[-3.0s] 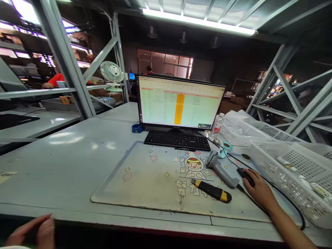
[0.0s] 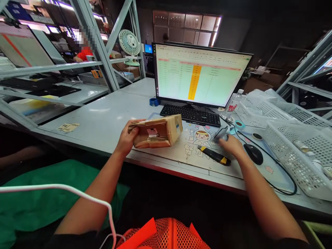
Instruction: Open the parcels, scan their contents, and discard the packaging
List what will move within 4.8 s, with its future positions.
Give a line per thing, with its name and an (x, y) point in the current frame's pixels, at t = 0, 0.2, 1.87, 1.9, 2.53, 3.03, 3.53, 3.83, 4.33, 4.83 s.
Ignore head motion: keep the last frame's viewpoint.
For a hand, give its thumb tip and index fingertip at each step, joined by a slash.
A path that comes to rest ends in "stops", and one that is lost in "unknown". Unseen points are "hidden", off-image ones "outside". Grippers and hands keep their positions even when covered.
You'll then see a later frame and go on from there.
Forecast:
flat brown cardboard box: (157, 131) (156, 118) hidden hidden (143, 136) (151, 134) (157, 138) (162, 140) (164, 140) (155, 141)
grey barcode scanner: (223, 136) (229, 129) (225, 141) (224, 140) (225, 141) stops
black and yellow utility knife: (214, 155) (214, 155) (214, 155) (214, 155) (214, 155) (207, 150) (205, 140) (212, 134) (179, 131) (206, 137)
left hand: (139, 124)/(141, 121) (134, 117)/(136, 118) unknown
right hand: (220, 138)/(224, 138) (223, 139)/(227, 140) (218, 127)/(221, 126) (217, 125)/(220, 122) (205, 133)/(203, 126) (208, 152)/(207, 146) (205, 136)/(202, 136) (209, 129)/(209, 136) (174, 133)/(174, 135) (200, 125)/(198, 123)

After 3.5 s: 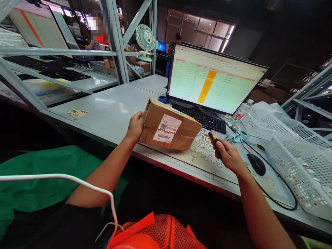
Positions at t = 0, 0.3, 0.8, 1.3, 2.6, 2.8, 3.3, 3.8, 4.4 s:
flat brown cardboard box: (168, 136) (173, 139) (176, 139) (165, 139) (158, 142) (169, 139) (169, 142) (176, 143) (172, 148)
black and yellow utility knife: (215, 145) (223, 140) (193, 133) (214, 142) (211, 169) (217, 170) (203, 163) (228, 158) (162, 135)
right hand: (217, 141)/(211, 141) (222, 135)/(219, 142) (187, 134)/(186, 136) (210, 130)/(207, 128) (209, 157)/(208, 149) (214, 155)/(212, 149) (202, 150)/(201, 142) (218, 153)/(217, 145) (164, 130)/(159, 130)

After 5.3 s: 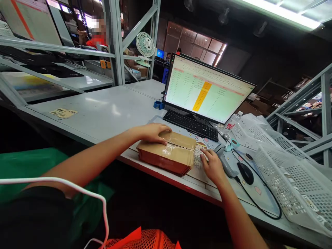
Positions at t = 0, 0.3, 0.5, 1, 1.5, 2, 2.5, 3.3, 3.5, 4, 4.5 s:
flat brown cardboard box: (167, 152) (165, 153) (164, 149) (165, 149) (167, 149) (168, 150) (163, 159) (162, 161) (165, 159) (163, 155) hidden
white product box: hidden hidden (168, 148) (168, 148) (168, 148) (168, 148) (168, 148) (168, 148) (166, 147) (156, 139) (214, 122)
black and yellow utility knife: (204, 156) (216, 174) stops
left hand: (167, 143)/(172, 132) (169, 139)/(170, 134) (170, 123)/(163, 128) (168, 118)/(161, 121) (169, 117)/(159, 124) (175, 122)/(169, 123) (172, 123)/(170, 123) (120, 144)/(126, 145) (130, 153)/(133, 151) (139, 157)/(140, 162) unknown
right hand: (201, 155)/(197, 150) (174, 159)/(170, 155) (175, 161)/(174, 162) (181, 166)/(180, 161) (187, 177)/(178, 172) (186, 174)/(176, 172) (187, 173)/(180, 168) (192, 155)/(194, 153) (175, 146)/(185, 150) (179, 142)/(180, 125) (230, 135)/(231, 109)

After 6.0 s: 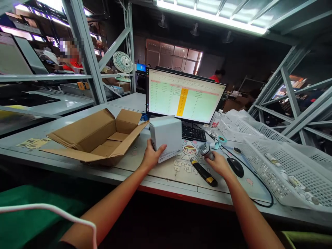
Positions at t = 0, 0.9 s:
white product box: (167, 138) (158, 144)
left hand: (165, 145)/(156, 140) (155, 160)/(147, 148)
right hand: (205, 158)/(206, 156) (189, 139)/(188, 135)

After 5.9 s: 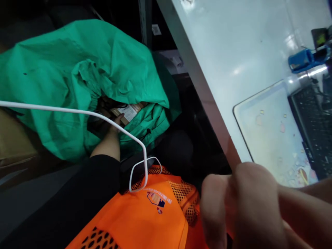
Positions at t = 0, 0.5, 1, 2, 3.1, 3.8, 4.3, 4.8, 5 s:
small taped cardboard box: hidden hidden hidden outside (317, 149) outside (315, 162) (306, 162) (319, 166)
black and yellow utility knife: hidden (291, 207) (291, 207) (291, 207) (291, 207) (292, 196) outside outside outside

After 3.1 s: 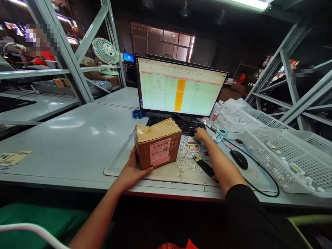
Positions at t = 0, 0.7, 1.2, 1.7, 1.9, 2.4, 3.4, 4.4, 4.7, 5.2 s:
small taped cardboard box: (158, 144) (149, 143) (163, 149) (164, 152) (164, 149) (146, 156) (157, 148) (162, 160) (165, 156) (164, 156)
black and yellow utility knife: (205, 167) (198, 161) (203, 149) (203, 157) (206, 165) (208, 170) (193, 145) (169, 128) (216, 137) (196, 160)
left hand: (153, 166)/(138, 144) (141, 158)/(123, 135) (151, 158)/(147, 142) (152, 160)/(147, 145) (152, 157)/(147, 143) (152, 186)/(130, 177) (147, 158)/(143, 141) (149, 168)/(147, 140) (148, 169)/(146, 139) (171, 159)/(167, 147)
right hand: (195, 134)/(195, 131) (196, 163)/(195, 156) (192, 138)/(190, 138) (191, 144)/(187, 146) (196, 151)/(189, 147) (199, 160)/(198, 151) (181, 137)/(178, 137) (149, 141)/(149, 145) (197, 142)/(188, 144) (193, 157)/(191, 155)

